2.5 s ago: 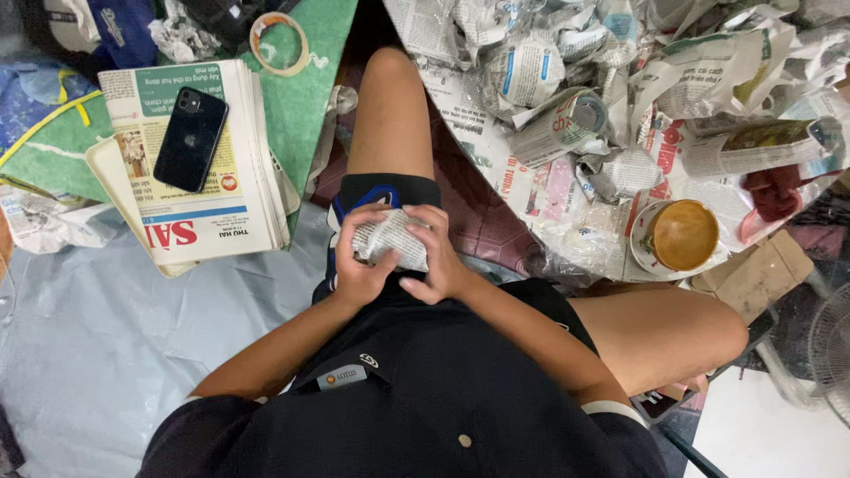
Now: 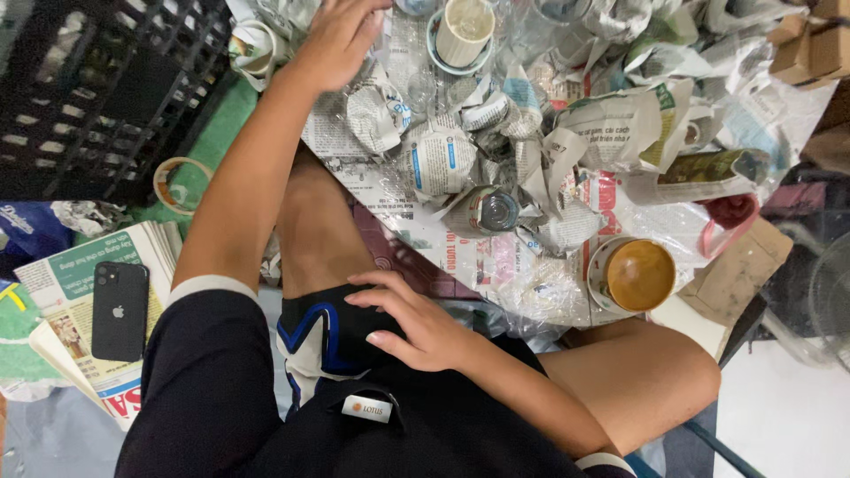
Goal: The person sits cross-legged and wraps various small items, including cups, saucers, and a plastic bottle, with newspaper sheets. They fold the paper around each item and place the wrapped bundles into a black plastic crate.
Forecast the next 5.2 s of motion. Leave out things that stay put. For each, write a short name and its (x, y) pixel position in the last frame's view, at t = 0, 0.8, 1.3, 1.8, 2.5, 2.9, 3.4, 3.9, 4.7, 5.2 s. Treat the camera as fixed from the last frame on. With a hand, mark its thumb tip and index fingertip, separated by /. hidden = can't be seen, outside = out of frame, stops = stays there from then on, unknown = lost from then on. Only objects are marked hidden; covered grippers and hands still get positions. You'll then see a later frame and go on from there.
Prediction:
yellow ceramic cup: (637, 275) (637, 275) (637, 275) (637, 275) (637, 275) (637, 275) (637, 275) (637, 275) (654, 285) (342, 348)
newspaper sheet with light blue panel: hidden hidden hidden hidden (383, 344) (475, 404) (457, 355) (444, 394) (376, 345) (337, 367)
left hand: (371, 30)/(375, 7) outside unknown
right hand: (371, 339)/(354, 299) (233, 444)/(207, 404) (208, 411)/(188, 377) (249, 363)/(234, 336) (401, 348)/(398, 334) (472, 374)/(481, 352) (509, 364)/(521, 342) (494, 411)/(524, 366) (628, 307)/(639, 304) (373, 391)/(359, 384)

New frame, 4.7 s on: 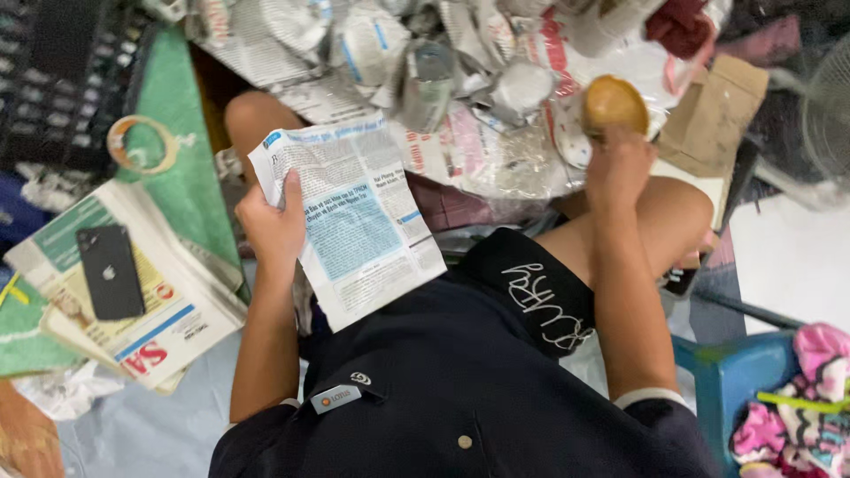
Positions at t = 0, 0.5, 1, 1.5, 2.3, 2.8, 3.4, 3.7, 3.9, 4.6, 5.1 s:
yellow ceramic cup: (615, 109) (315, 223) (317, 245) (321, 244) (313, 262) (309, 267) (306, 291) (304, 292) (304, 290) (315, 289) (312, 287)
newspaper sheet with light blue panel: (351, 219) (326, 258) (324, 269) (331, 268) (333, 283) (324, 281) (315, 296) (307, 303) stops
left hand: (294, 174)/(287, 170) (270, 206)/(262, 205) (292, 259)/(294, 243) (296, 259)/(291, 236) (313, 222)/(310, 212) (312, 224)/(311, 216) (308, 244)/(309, 230) (286, 264)/(280, 247) (290, 262)/(281, 247) (272, 306)/(264, 283) (302, 327)/(305, 319)
right hand: (594, 139)/(602, 130) (357, 260)/(340, 253) (344, 274)/(333, 255) (341, 172)/(327, 191) (379, 271)/(391, 254) (355, 268)/(343, 261) (352, 308)/(352, 281) (345, 316)/(339, 279) (323, 285)/(318, 268) (323, 254)/(290, 246) (319, 245)/(288, 237)

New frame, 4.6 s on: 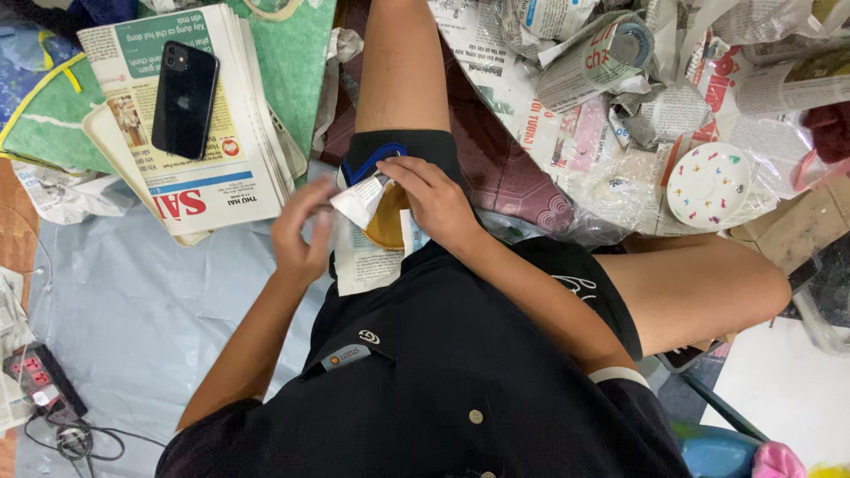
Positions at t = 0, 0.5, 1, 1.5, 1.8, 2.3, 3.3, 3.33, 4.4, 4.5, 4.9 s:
yellow ceramic cup: (385, 216) (386, 214) (403, 204) (415, 222) hidden hidden hidden hidden hidden hidden hidden
newspaper sheet with light blue panel: (369, 228) (372, 225) (398, 211) (409, 219) (411, 196) outside outside outside outside stops
left hand: (330, 213)/(334, 186) (350, 247)/(360, 241) (391, 201)/(393, 195) (391, 210)/(395, 184) (380, 196)/(401, 153) outside (417, 7)/outside (416, 7)/outside outside outside outside
right hand: (405, 184)/(382, 162) (408, 174)/(385, 152) (410, 211)/(402, 169) (430, 245)/(419, 197) (430, 206)/(415, 180) (423, 6)/outside (426, 21)/outside (427, 22)/outside (372, 120)/(377, 65) (365, 130)/(371, 73) (372, 128)/(371, 82)

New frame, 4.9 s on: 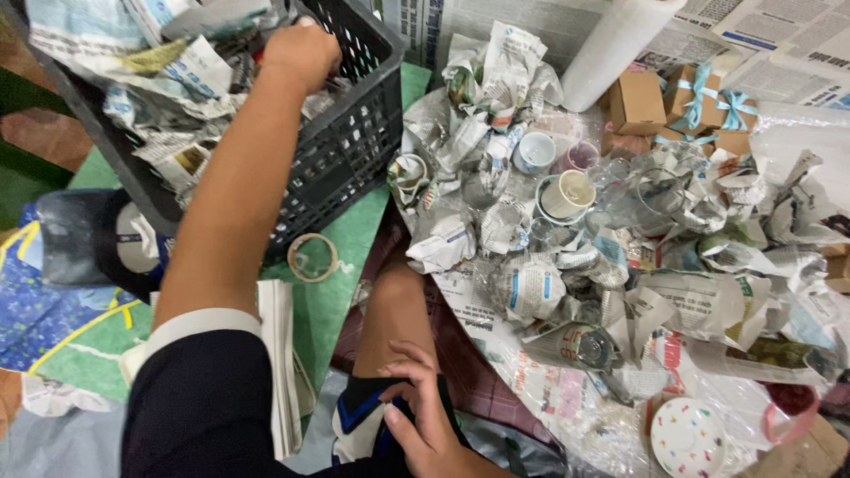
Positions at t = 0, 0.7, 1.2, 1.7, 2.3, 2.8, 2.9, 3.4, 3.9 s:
torn newspaper piece with blue lettering: hidden (318, 23) (521, 447) outside outside outside outside outside outside
left hand: (321, 69)/(327, 63) outside (534, 386)/(543, 394) outside/(521, 474) outside outside outside outside outside
right hand: (389, 410)/(391, 366) (424, 406)/(429, 372) (544, 440)/(553, 430) (594, 467)/(592, 469) outside outside outside outside/(606, 464) outside/(622, 455)

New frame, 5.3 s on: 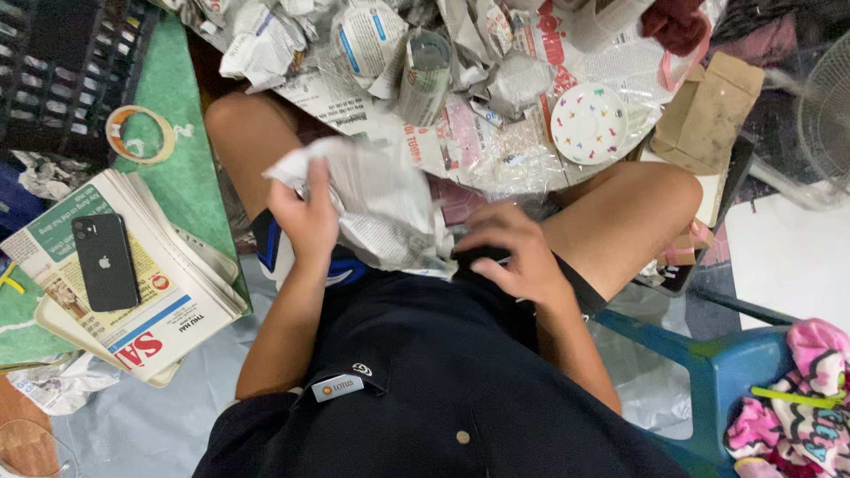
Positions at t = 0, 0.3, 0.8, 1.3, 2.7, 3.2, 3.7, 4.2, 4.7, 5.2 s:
torn newspaper piece with blue lettering: (372, 206) (392, 226) (388, 212) (413, 185) (315, 181) (315, 195) (308, 210) (332, 240) (324, 219) (324, 216)
small clear plastic bottle: hidden hidden hidden hidden hidden hidden hidden (316, 197) (309, 183) (301, 181)
left hand: (320, 162)/(319, 159) (357, 187)/(336, 176) (357, 207)/(359, 189) (373, 206)/(377, 187) (284, 157)/(279, 164) (282, 174)/(280, 183) (281, 192)/(277, 194) (299, 225)/(299, 219) (277, 193)/(243, 166) (288, 204)/(270, 172)
right hand: (467, 270)/(466, 233) (426, 225)/(426, 214) (441, 191)/(447, 181) (466, 158)/(472, 154) outside outside outside (330, 201)/(322, 177) (333, 199)/(331, 169) (330, 199)/(327, 169)

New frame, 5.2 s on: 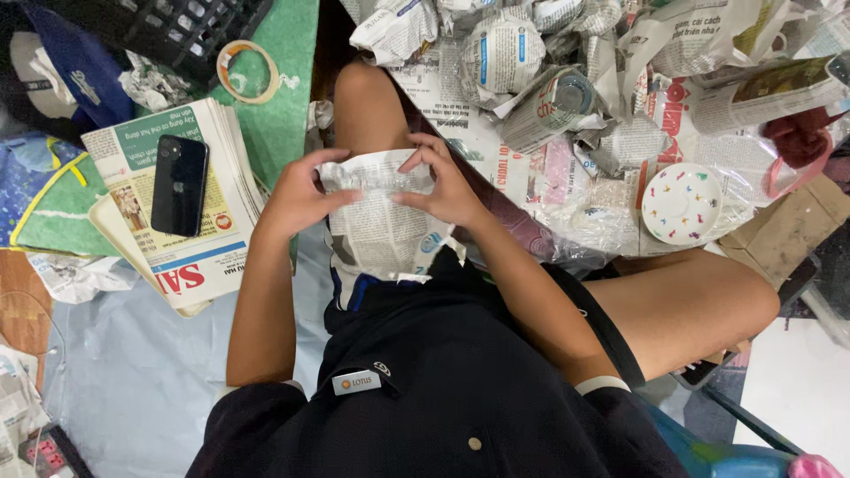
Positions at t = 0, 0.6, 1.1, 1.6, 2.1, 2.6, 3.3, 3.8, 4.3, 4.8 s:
torn newspaper piece with blue lettering: (388, 215) (389, 197) (388, 205) (378, 230) (385, 242) (393, 264) (403, 285) (484, 180) hidden hidden
left hand: (361, 195)/(353, 158) (360, 198)/(348, 169) (358, 201)/(354, 175) (353, 213)/(355, 203) (364, 240)/(368, 214) (374, 272)/(379, 258) (387, 303)/(384, 272) (447, 193)/(464, 162) outside outside
right hand: (397, 200)/(405, 172) (400, 194)/(396, 169) (406, 201)/(393, 176) (400, 216)/(389, 198) (400, 231)/(397, 204) (418, 266)/(407, 234) (426, 299)/(417, 269) (521, 207)/(538, 137) (600, 149)/(619, 108) (649, 192)/(709, 178)

